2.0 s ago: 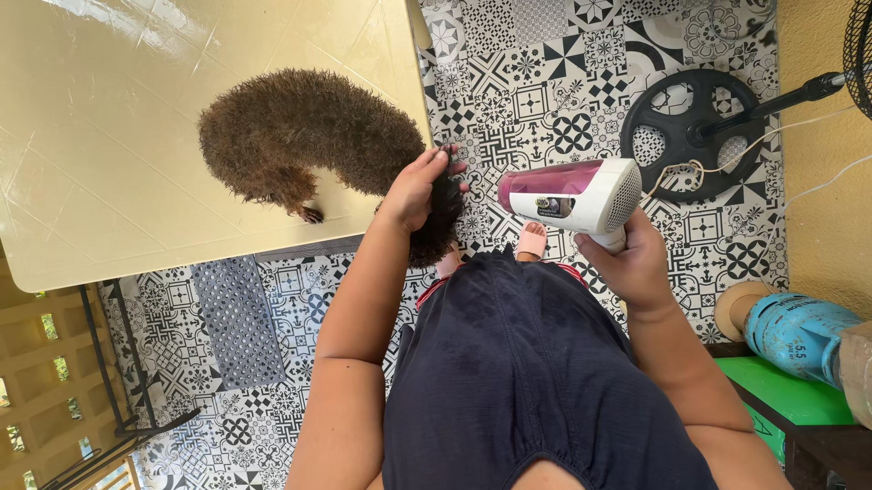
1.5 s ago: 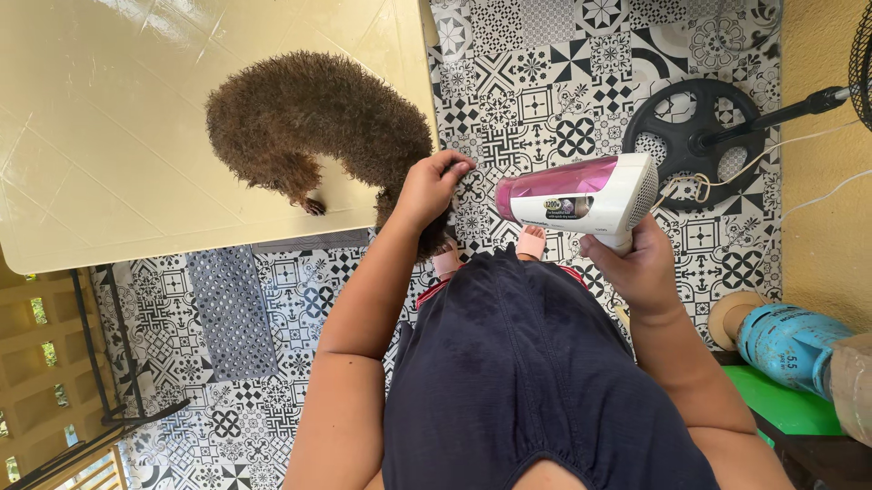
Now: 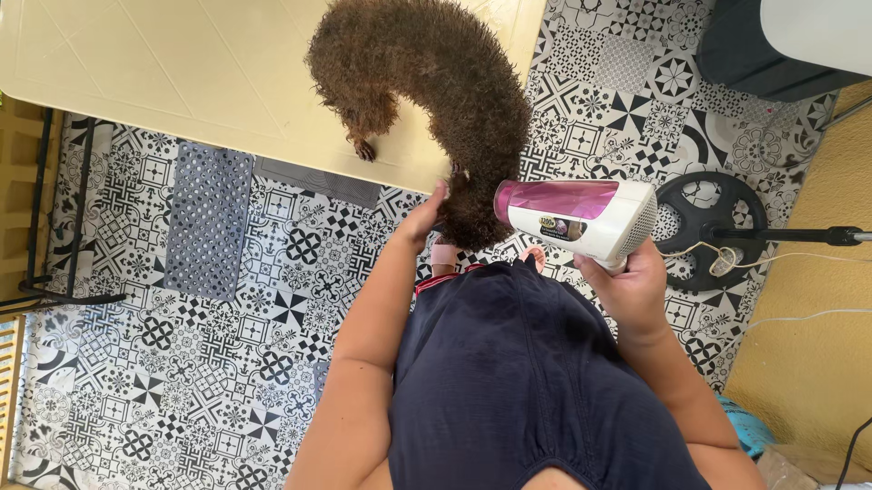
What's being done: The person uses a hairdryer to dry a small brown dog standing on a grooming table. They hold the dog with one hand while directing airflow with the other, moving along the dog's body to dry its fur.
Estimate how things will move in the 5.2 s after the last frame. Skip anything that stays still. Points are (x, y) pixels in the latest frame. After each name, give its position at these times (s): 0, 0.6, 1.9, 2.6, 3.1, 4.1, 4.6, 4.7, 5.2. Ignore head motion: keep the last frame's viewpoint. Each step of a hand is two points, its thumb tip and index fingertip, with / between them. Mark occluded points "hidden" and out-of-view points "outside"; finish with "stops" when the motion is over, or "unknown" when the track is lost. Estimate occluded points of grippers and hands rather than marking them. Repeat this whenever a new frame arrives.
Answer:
white and pink hairdryer: (579, 218) (569, 224) (576, 229) (573, 230) (635, 217) (665, 242) (646, 246) (641, 244) (658, 204)
left hand: (440, 181)/(447, 192) (459, 192)/(459, 186) (457, 204)/(461, 192) (484, 226)/(471, 216) (451, 195)/(454, 193) (498, 232)/(486, 204) (465, 203)/(462, 188) (482, 219)/(476, 201) (474, 162)/(491, 162)
right hand: (579, 255)/(596, 224) (572, 261)/(586, 230) (580, 264)/(594, 232) (576, 263)/(590, 227) (627, 250)/(643, 225) (660, 279)/(684, 247) (645, 283)/(668, 246) (638, 282)/(664, 244) (640, 246)/(655, 221)

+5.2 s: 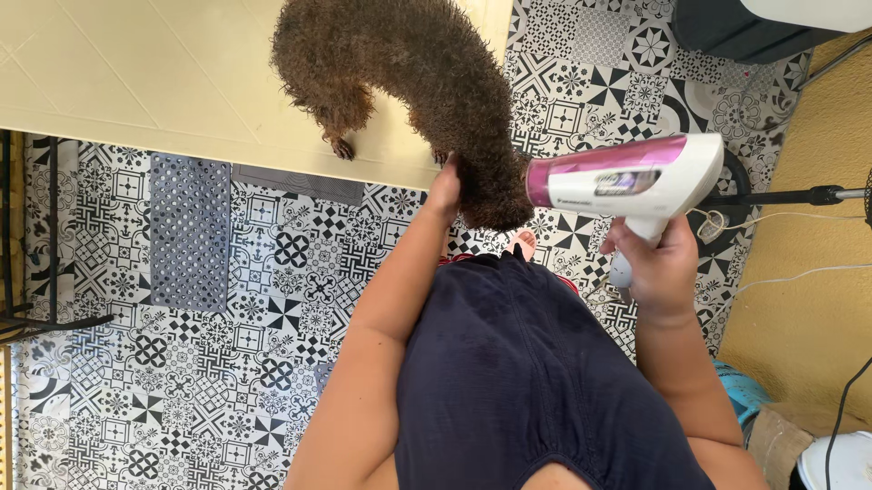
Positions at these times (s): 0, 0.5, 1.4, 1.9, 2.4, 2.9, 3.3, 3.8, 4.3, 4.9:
white and pink hairdryer: (634, 184) (626, 137) (551, 153) (540, 212) (529, 244) (539, 252) (538, 258) (572, 225) (678, 243) (736, 230)
left hand: (451, 154)/(468, 152) (471, 139)/(498, 136) (431, 165)/(456, 158) (447, 158)/(477, 151) (483, 190)/(498, 183) (418, 217)/(433, 217) (435, 213)/(486, 219) (452, 192)/(508, 207) (485, 174)/(516, 186) (450, 126)/(453, 119)
right hand: (619, 227)/(632, 201) (626, 159)/(620, 164) (559, 155)/(550, 170) (541, 198)/(524, 212) (520, 220)/(507, 230) (536, 232)/(523, 246) (534, 238)/(520, 252) (566, 220)/(551, 226) (643, 263)/(655, 246) (686, 249)/(708, 228)

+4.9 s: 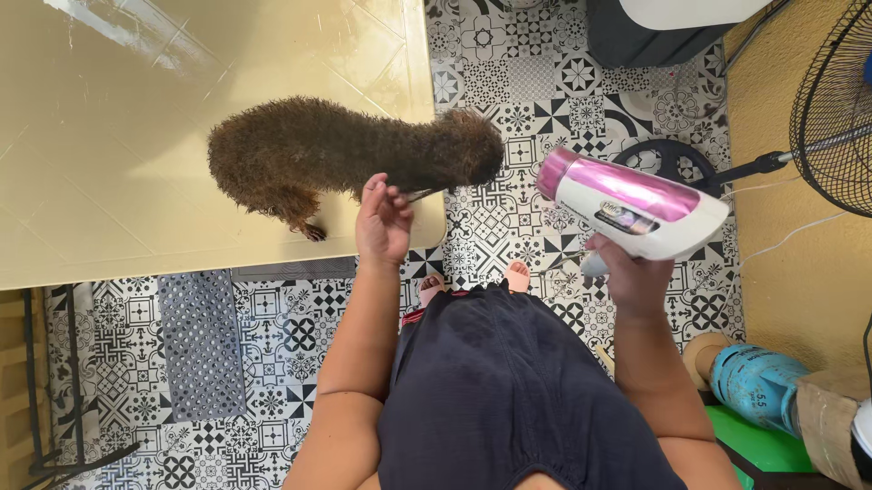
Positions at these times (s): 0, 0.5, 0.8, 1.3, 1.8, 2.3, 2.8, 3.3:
white and pink hairdryer: (635, 210) (592, 222) (595, 238) (558, 256) (557, 255) (548, 263) (533, 268) (522, 270)
left hand: (379, 187)/(381, 181) (450, 213)/(440, 198) (460, 217)/(454, 210) (421, 232)/(415, 220) (396, 229)/(390, 216) (428, 241)/(433, 233) (443, 253)/(438, 241) (442, 242)/(441, 233)
right hand: (602, 238)/(612, 214) (586, 254)/(594, 231) (585, 268)/(595, 246) (561, 284)/(572, 254) (556, 280)/(559, 255) (546, 287)/(555, 263) (529, 289)/(535, 270) (524, 297)/(529, 269)

